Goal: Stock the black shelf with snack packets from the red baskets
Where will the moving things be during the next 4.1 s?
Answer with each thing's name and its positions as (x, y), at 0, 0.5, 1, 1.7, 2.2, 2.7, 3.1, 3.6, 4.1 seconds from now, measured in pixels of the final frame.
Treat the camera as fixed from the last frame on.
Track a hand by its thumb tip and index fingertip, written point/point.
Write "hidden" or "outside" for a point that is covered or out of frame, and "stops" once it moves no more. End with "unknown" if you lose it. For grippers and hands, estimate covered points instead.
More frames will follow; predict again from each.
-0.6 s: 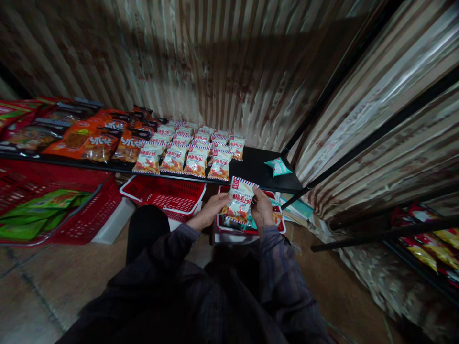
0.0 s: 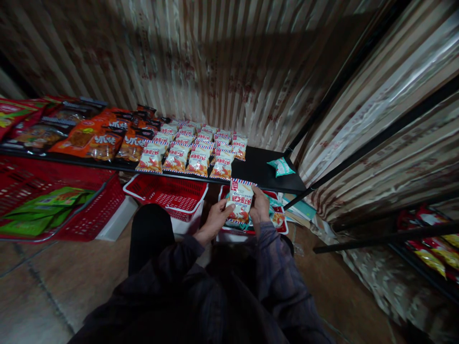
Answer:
white and orange snack packet: (240, 202) (231, 194) (224, 186) (228, 187) (226, 186) (226, 189) (223, 190) (221, 189) (225, 196)
left hand: (237, 206)/(237, 201) (227, 196)/(228, 194) (222, 188)/(221, 189) (219, 189)/(211, 181) (219, 186)/(219, 183) (221, 182)/(222, 183) (223, 182)/(221, 182) (216, 179)/(216, 181) (219, 183)/(218, 184)
right hand: (251, 184)/(252, 187) (246, 186)/(246, 186) (232, 199)/(234, 200) (234, 201)/(235, 200) (232, 204)/(231, 200) (229, 209)/(223, 203) (226, 212)/(219, 206) (228, 209)/(229, 211) (228, 209)/(230, 209)

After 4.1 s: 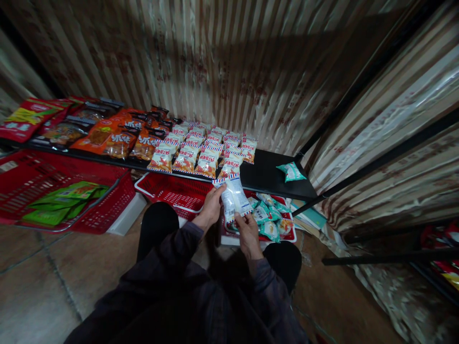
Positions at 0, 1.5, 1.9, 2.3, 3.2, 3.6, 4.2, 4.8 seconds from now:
white and orange snack packet: (233, 199) (235, 206) (236, 205) (238, 202) (234, 210) (232, 210) (231, 212) (244, 209)
left hand: (228, 185)/(227, 186) (233, 187)/(230, 188) (228, 188)/(225, 187) (227, 185)/(224, 185) (229, 192)/(227, 191) (228, 194)/(226, 193) (226, 194)/(224, 194) (229, 191)/(228, 192)
right hand: (235, 213)/(237, 213) (256, 213)/(256, 212) (256, 213)/(255, 213) (259, 215)/(257, 215) (260, 220)/(257, 214) (255, 226)/(252, 213) (244, 232)/(244, 214) (251, 222)/(250, 217)

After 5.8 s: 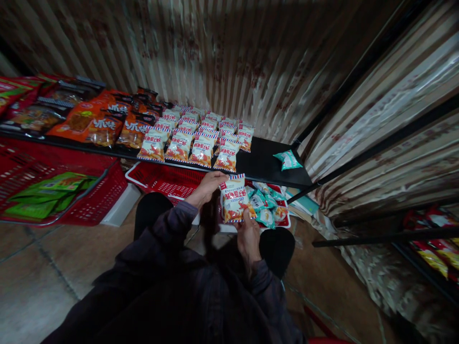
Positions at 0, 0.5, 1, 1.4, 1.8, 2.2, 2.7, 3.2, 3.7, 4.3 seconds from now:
white and orange snack packet: (235, 199) (244, 198) (247, 197) (248, 192) (253, 195) (254, 185) (253, 175) (258, 152) (249, 142) (245, 141)
left hand: (233, 178)/(227, 180) (241, 178)/(236, 184) (253, 194)/(247, 194) (252, 191)/(246, 188) (253, 198)/(249, 193) (252, 182)/(250, 186) (253, 172)/(251, 176) (252, 158)/(247, 153) (247, 159)/(243, 153) (248, 159)/(241, 153)
right hand: (246, 207)/(239, 209) (250, 207)/(245, 207) (252, 207)/(246, 208) (261, 205)/(259, 200) (265, 187)/(263, 189) (263, 177)/(261, 182) (267, 168)/(262, 171) (256, 160)/(263, 156) (248, 148)/(253, 144) (245, 148)/(248, 143)

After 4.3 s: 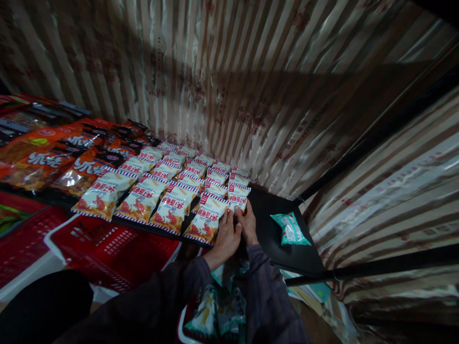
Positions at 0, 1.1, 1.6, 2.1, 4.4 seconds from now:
left hand: (238, 225)/(231, 211) (238, 226)/(230, 212) (248, 245)/(245, 232) (249, 256)/(247, 243) (226, 275)/(228, 273)
right hand: (236, 206)/(242, 198) (237, 208)/(249, 199) (278, 224)/(284, 215) (278, 234)/(280, 218) (261, 291)/(254, 285)

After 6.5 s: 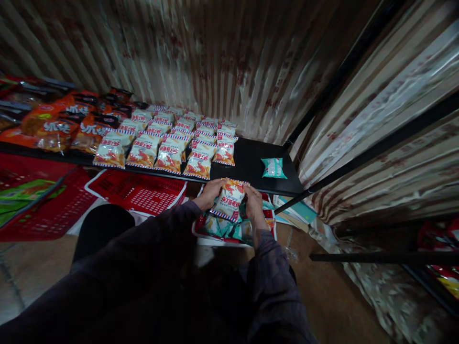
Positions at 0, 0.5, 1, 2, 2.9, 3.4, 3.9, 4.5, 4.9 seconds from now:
white and orange snack packet: (230, 200) (228, 200) (241, 186) (235, 182) (227, 182) (230, 184) (225, 185) (231, 186) (235, 180)
left hand: (230, 181)/(228, 182) (229, 175)/(226, 180) (237, 186)/(233, 188) (226, 166)/(225, 167) unknown

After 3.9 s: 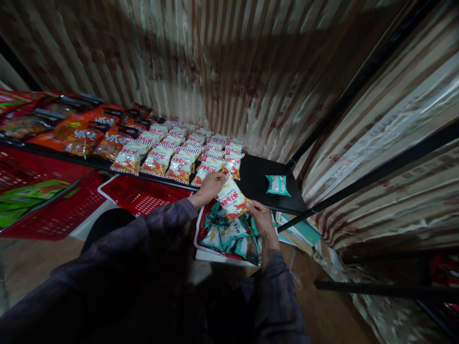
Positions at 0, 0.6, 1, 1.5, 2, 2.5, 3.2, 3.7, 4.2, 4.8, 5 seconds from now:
white and orange snack packet: (232, 198) (237, 199) (241, 193) (246, 188) (257, 184) (252, 187) (236, 189) (238, 193) (237, 193) (233, 197) (234, 196)
left hand: (227, 177)/(228, 184) (226, 183)/(227, 187) (230, 186)/(227, 190) (232, 183)/(231, 186) (245, 186)/(235, 171) (250, 181)/(247, 181) (238, 180)/(236, 177) (238, 180)/(236, 182) (232, 176)/(230, 179) (237, 179)/(235, 179) (237, 180)/(234, 181)
right hand: (245, 204)/(243, 201) (250, 201)/(249, 200) (255, 199)/(253, 198) (257, 200)/(258, 200) (266, 198)/(266, 196) (262, 202)/(260, 194) (242, 208)/(239, 199) (239, 205)/(240, 198) (237, 206)/(238, 199) stops

